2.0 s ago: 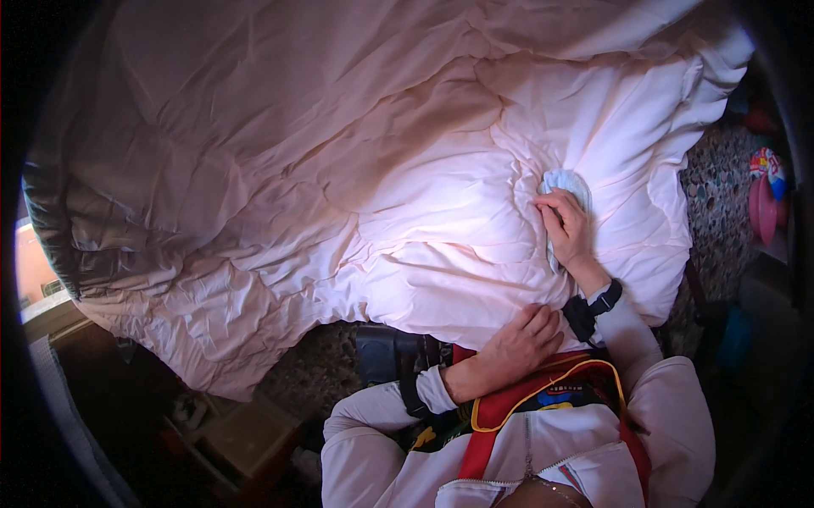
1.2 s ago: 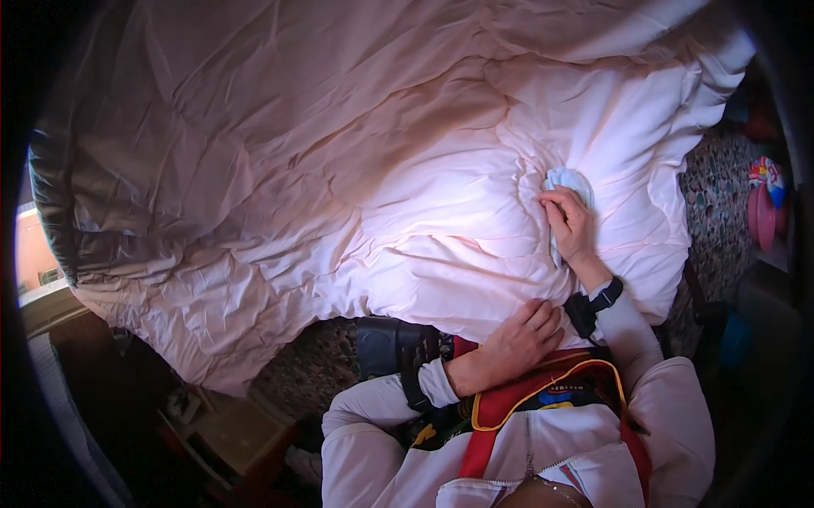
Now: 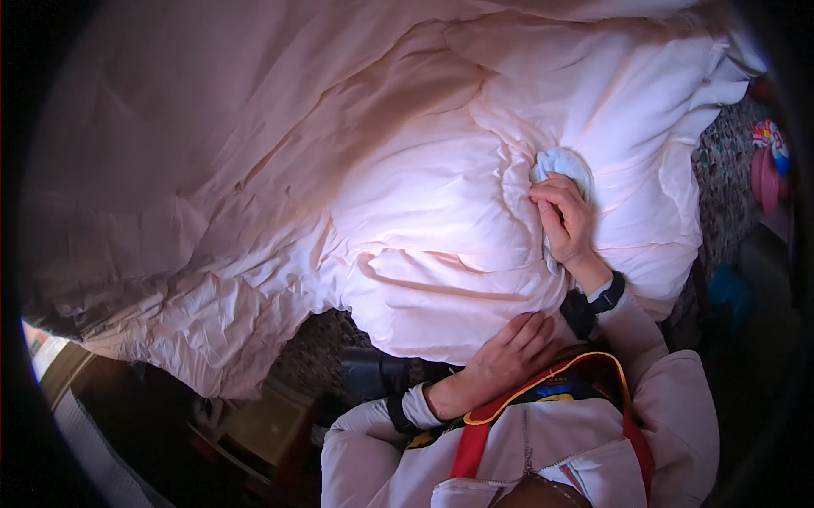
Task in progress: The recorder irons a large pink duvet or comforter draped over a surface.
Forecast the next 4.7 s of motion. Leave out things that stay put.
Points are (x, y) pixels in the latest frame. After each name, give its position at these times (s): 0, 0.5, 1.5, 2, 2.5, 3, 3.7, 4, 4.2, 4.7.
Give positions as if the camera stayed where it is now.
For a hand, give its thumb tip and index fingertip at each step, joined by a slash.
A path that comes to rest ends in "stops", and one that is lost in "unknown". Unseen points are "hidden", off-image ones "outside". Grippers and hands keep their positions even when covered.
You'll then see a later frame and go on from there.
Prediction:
left hand: (533, 360)/(559, 336) (534, 348)/(554, 324) (538, 342)/(555, 320) (538, 345)/(554, 321) (536, 351)/(554, 325) (534, 357)/(555, 333) stops
right hand: (542, 197)/(534, 194) (538, 187)/(531, 182) (540, 182)/(531, 175) (540, 184)/(532, 178) (540, 186)/(533, 181) (541, 193)/(534, 189) (542, 192)/(535, 188) (542, 192)/(534, 187) (542, 192)/(534, 187) (542, 197)/(533, 194)

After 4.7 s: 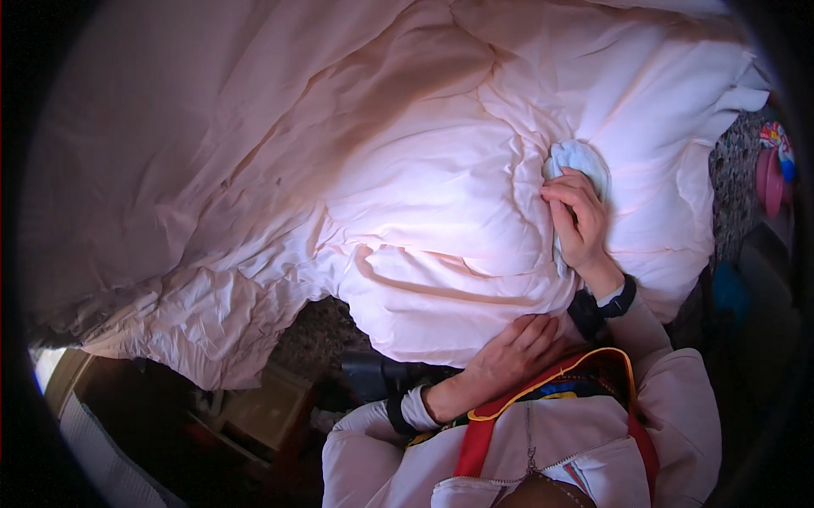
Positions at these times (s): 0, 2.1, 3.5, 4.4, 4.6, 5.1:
left hand: (537, 359)/(564, 335) (540, 339)/(560, 316) (540, 345)/(558, 321) (538, 346)/(558, 322) (540, 347)/(559, 323) (538, 358)/(557, 332)
right hand: (556, 196)/(547, 193) (552, 173)/(542, 167) (553, 178)/(544, 170) (552, 177)/(544, 170) (554, 177)/(545, 171) (555, 185)/(547, 182)

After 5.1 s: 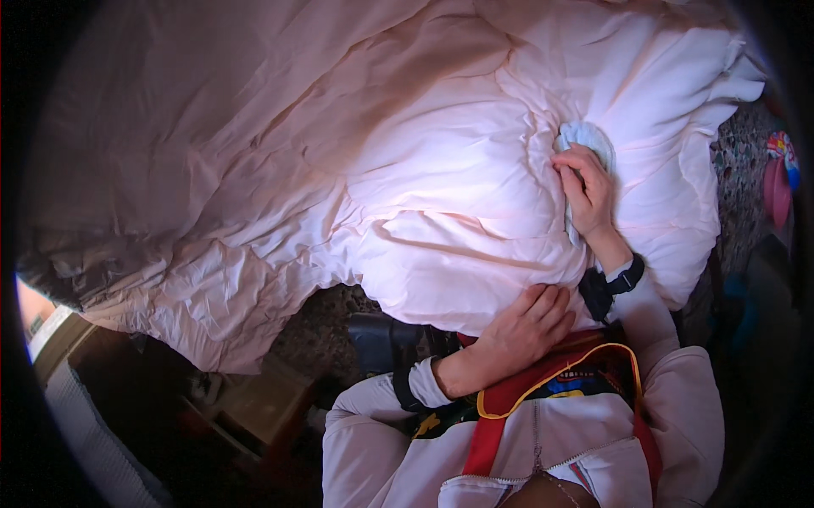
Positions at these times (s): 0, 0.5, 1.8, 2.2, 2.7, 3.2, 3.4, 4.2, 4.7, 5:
left hand: (549, 338)/(569, 311) (541, 344)/(574, 318) (548, 317)/(567, 296) (548, 319)/(567, 296) (551, 317)/(569, 294) (553, 317)/(569, 293) (553, 317)/(568, 292) (554, 317)/(569, 294) (551, 322)/(568, 298) (547, 331)/(566, 306)
right hand: (565, 165)/(557, 161) (564, 176)/(555, 170) (561, 154)/(553, 147) (561, 153)/(553, 146) (562, 151)/(553, 144) (565, 149)/(556, 144) (564, 150)/(556, 143) (566, 152)/(557, 145) (564, 155)/(555, 150) (563, 161)/(554, 156)

